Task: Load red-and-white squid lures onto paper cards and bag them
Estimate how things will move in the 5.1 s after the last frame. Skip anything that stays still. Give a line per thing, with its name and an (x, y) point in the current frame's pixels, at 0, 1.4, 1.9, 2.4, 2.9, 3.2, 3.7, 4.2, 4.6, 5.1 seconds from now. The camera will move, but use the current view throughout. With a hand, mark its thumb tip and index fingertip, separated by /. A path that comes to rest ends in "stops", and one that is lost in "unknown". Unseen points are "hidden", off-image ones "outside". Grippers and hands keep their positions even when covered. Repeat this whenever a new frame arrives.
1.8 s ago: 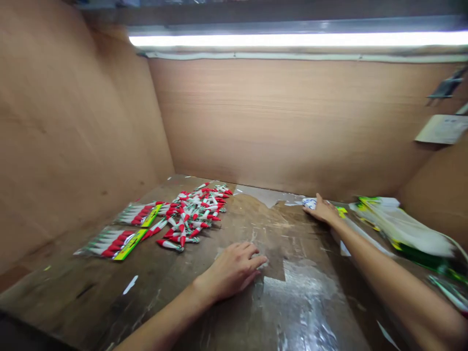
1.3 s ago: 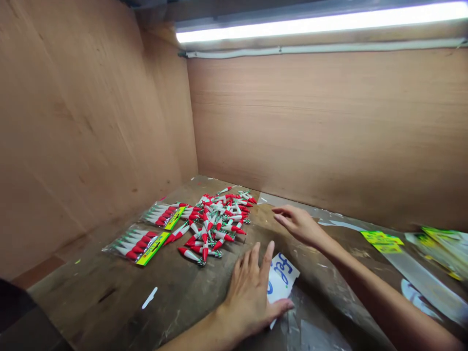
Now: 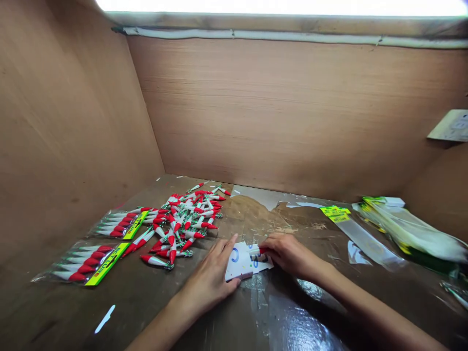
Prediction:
white folded paper card with blue lettering: (244, 260) (250, 263) (249, 259) (247, 257) (252, 260) (252, 260) (255, 250) (249, 255) (256, 263) (256, 264)
red-and-white squid lure: (256, 251) (255, 272) (258, 269) (261, 267) (260, 267) (260, 266) (264, 257) (265, 266) (265, 273) (264, 273)
red-and-white squid lure: hidden (224, 176) (267, 208) (263, 252) (258, 254) (258, 253) (261, 244) (265, 259) (266, 266) (264, 267)
red-and-white squid lure: hidden (271, 199) (271, 199) (271, 199) (274, 199) (268, 197) (278, 230) (274, 253) (268, 260) (258, 258)
left hand: (237, 276)/(238, 236) (237, 289)/(242, 240) (236, 278)/(244, 237) (241, 275)/(247, 237) (238, 278)/(248, 238) (236, 278)/(245, 238) (242, 268)/(244, 230) (239, 271)/(248, 235) (240, 281)/(251, 245) (242, 289)/(250, 245)
right hand: (266, 253)/(261, 254) (227, 182)/(224, 179) (274, 203)/(275, 207) (269, 254)/(270, 253) (275, 205)/(274, 206) (268, 197)/(267, 191) (288, 227)/(286, 225) (265, 250)/(261, 247) (255, 214)/(251, 215) (219, 198)/(219, 198)

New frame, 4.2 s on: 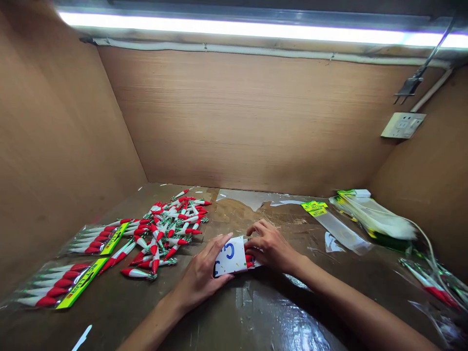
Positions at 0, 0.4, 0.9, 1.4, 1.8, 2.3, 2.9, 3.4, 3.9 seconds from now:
white folded paper card with blue lettering: (234, 256) (241, 264) (242, 265) (241, 263) (246, 268) (247, 275) (249, 271) (249, 274) (246, 275)
red-and-white squid lure: (249, 265) (251, 273) (251, 273) (250, 270) (257, 277) (259, 289) (260, 285) (259, 288) (258, 289)
red-and-white squid lure: (249, 258) (251, 266) (251, 267) (250, 263) (257, 270) (259, 281) stops
red-and-white squid lure: (249, 251) (246, 258) (241, 258) (245, 259) (256, 267) (257, 274) (257, 270) (262, 274) (259, 274)
red-and-white squid lure: hidden hidden (201, 201) (241, 207) (262, 253) (257, 264) stops
red-and-white squid lure: hidden hidden hidden (219, 243) (219, 243) (219, 243) (253, 219) (266, 258) (257, 258)
left hand: (225, 274)/(231, 237) (227, 284)/(235, 246) (228, 291)/(235, 247) (227, 284)/(233, 245) (232, 288)/(239, 248) (233, 295)/(243, 254) (235, 294)/(242, 254) (236, 294)/(243, 255) (233, 292)/(243, 263)
right hand: (248, 250)/(245, 248) (239, 216)/(236, 218) (205, 204)/(205, 204) (250, 211)/(249, 212) (272, 255)/(271, 255) (258, 251)/(254, 253) (259, 226)/(257, 225) (274, 261)/(273, 260) (258, 261)/(258, 259)

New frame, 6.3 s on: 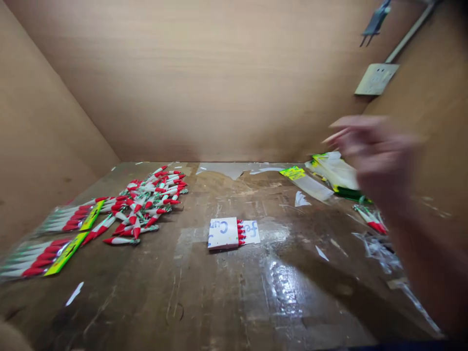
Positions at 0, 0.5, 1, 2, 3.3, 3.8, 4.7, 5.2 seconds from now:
white folded paper card with blue lettering: (232, 233) (232, 233) (232, 234) (225, 239) (256, 231) (264, 234) (258, 247) (253, 251)
clear plastic bag with yellow header: (307, 183) (304, 181) (285, 193) (205, 244) (211, 226) (219, 232) (206, 235) (200, 246)
red-and-white squid lure: (241, 242) (241, 242) (241, 242) hidden (256, 216) (260, 220) (244, 231) hidden
red-and-white squid lure: (241, 237) (241, 237) (241, 236) hidden (254, 221) (258, 225) (244, 237) hidden
red-and-white squid lure: (241, 232) (241, 232) (241, 232) hidden (252, 225) (258, 229) (243, 243) hidden
red-and-white squid lure: (241, 227) (241, 227) (240, 227) hidden (250, 228) (258, 234) (243, 248) hidden
red-and-white squid lure: (240, 222) (240, 222) (239, 222) hidden (248, 232) (257, 238) (243, 254) hidden

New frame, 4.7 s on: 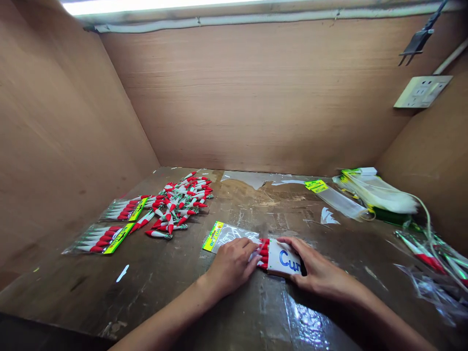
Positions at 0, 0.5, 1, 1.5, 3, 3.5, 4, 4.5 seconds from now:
white folded paper card with blue lettering: (282, 258) (277, 262) (281, 264) (277, 263) (237, 161) (231, 173) (242, 219) (267, 188)
clear plastic bag with yellow header: (230, 239) (226, 249) (232, 248) (235, 248) (239, 185) (230, 196) (249, 261) (250, 271)
red-and-white squid lure: (265, 242) hidden hidden hidden hidden hidden (237, 261) (237, 263)
red-and-white squid lure: (264, 248) hidden hidden hidden hidden hidden (243, 261) (243, 264)
red-and-white squid lure: (263, 253) hidden hidden hidden hidden hidden (249, 260) (248, 263)
red-and-white squid lure: (263, 259) hidden hidden hidden hidden hidden (254, 259) (253, 263)
left hand: (258, 258)/(258, 251) (262, 262)/(263, 262) (268, 299)/(276, 260) (269, 302)/(275, 257) (256, 181)/(252, 162) (238, 185)/(240, 170) (234, 203)/(256, 198) (227, 206)/(258, 212)
right hand: (299, 278)/(280, 243) (294, 282)/(275, 239) (288, 286)/(275, 241) (283, 291)/(276, 244) (314, 242)/(334, 210) (300, 244)/(307, 215) (290, 231)/(288, 210) (279, 179)/(275, 178)

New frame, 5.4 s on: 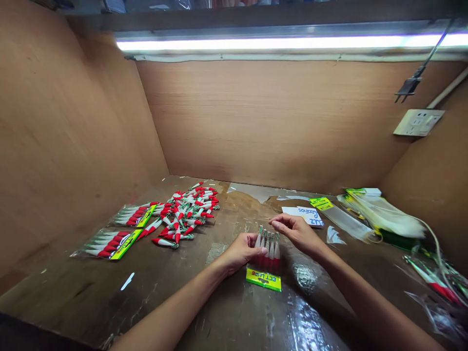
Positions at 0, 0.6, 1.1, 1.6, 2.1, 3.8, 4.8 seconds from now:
clear plastic bag with yellow header: (266, 257) (267, 255) (266, 262) (264, 273) (264, 287) (267, 289) (256, 302)
red-and-white squid lure: (257, 249) (257, 251) (257, 254) (253, 264) (255, 281) (256, 277) (244, 290)
red-and-white squid lure: (262, 250) (262, 252) (262, 255) (259, 265) (260, 282) (262, 280) (251, 292)
red-and-white squid lure: (267, 251) (268, 251) (267, 256) (265, 266) (266, 283) (269, 282) (256, 295)
red-and-white squid lure: (272, 252) (273, 252) (272, 257) (270, 267) (272, 284) (275, 286) (263, 297)
red-and-white squid lure: (277, 253) (278, 253) (277, 258) (276, 268) (278, 285) (282, 288) (270, 299)
left hand: (269, 253)/(271, 246) (269, 244)/(264, 246) (264, 233)/(267, 232) (264, 233)/(266, 233) (266, 243)/(273, 242) (268, 242)/(272, 242) (254, 245)/(256, 251)
right hand: (273, 225)/(272, 227) (275, 224)/(271, 223) (272, 232)/(269, 229) (272, 230)/(268, 222) (270, 238)/(266, 237) (366, 309)/(354, 282) (271, 251)/(265, 253)

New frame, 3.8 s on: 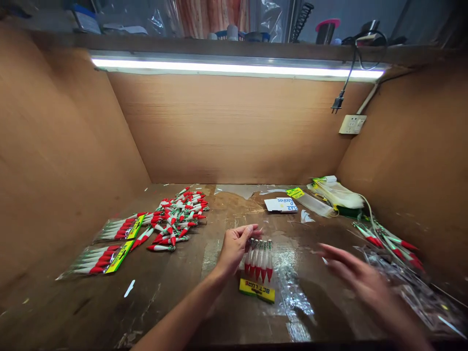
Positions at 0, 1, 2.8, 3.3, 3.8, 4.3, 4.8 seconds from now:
clear plastic bag with yellow header: (258, 267) (251, 281) (253, 280) (253, 280) (257, 283) (205, 286) outside
red-and-white squid lure: (248, 260) (239, 275) (243, 272) (243, 272) hidden hidden hidden
red-and-white squid lure: (253, 261) (245, 275) (248, 272) (248, 272) hidden hidden hidden
red-and-white squid lure: (259, 262) (250, 276) (253, 273) (253, 273) hidden hidden hidden
red-and-white squid lure: (264, 263) (256, 276) (259, 274) (259, 274) hidden hidden hidden
red-and-white squid lure: (270, 264) (261, 276) (264, 274) (264, 274) hidden hidden hidden
left hand: (254, 225)/(258, 227) (244, 233)/(246, 238) unknown
right hand: (322, 257)/(316, 243) (258, 236)/(254, 238) unknown

